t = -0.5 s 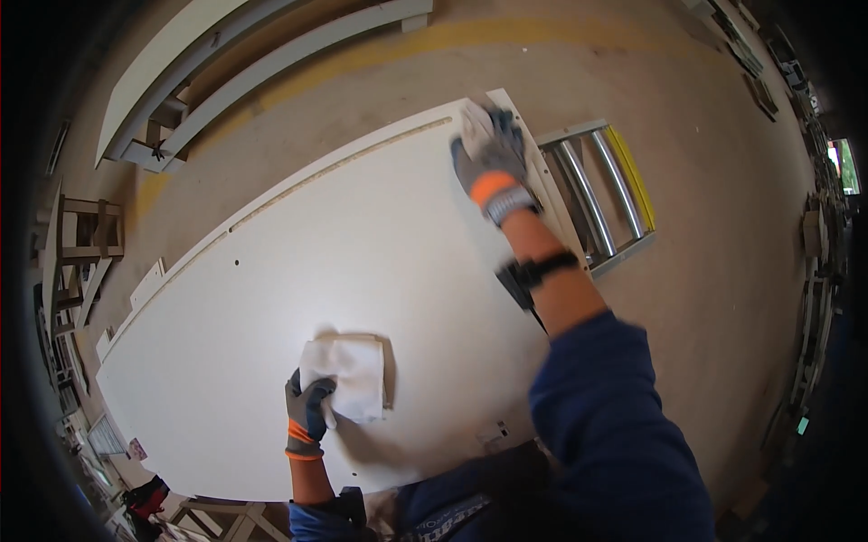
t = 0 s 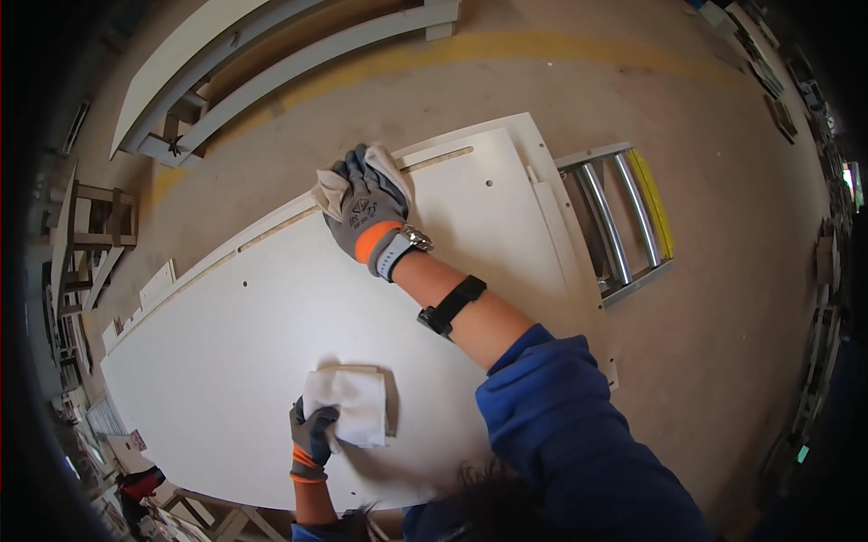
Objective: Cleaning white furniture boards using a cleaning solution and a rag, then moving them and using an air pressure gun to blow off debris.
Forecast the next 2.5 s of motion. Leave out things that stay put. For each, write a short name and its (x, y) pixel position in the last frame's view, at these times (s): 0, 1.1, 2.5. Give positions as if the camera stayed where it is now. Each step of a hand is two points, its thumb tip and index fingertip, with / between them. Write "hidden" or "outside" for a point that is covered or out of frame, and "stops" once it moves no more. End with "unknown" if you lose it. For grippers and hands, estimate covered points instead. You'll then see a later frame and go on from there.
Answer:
crumpled beige rag: (361, 178) (202, 272) (186, 281)
folded white cloth: (347, 404) (244, 438) (198, 454)
left hand: (328, 416)/(332, 407) (236, 460)/(234, 449) (196, 465)/(195, 456)
right hand: (331, 180)/(339, 162) (198, 295)/(196, 266) (179, 285)/(181, 270)

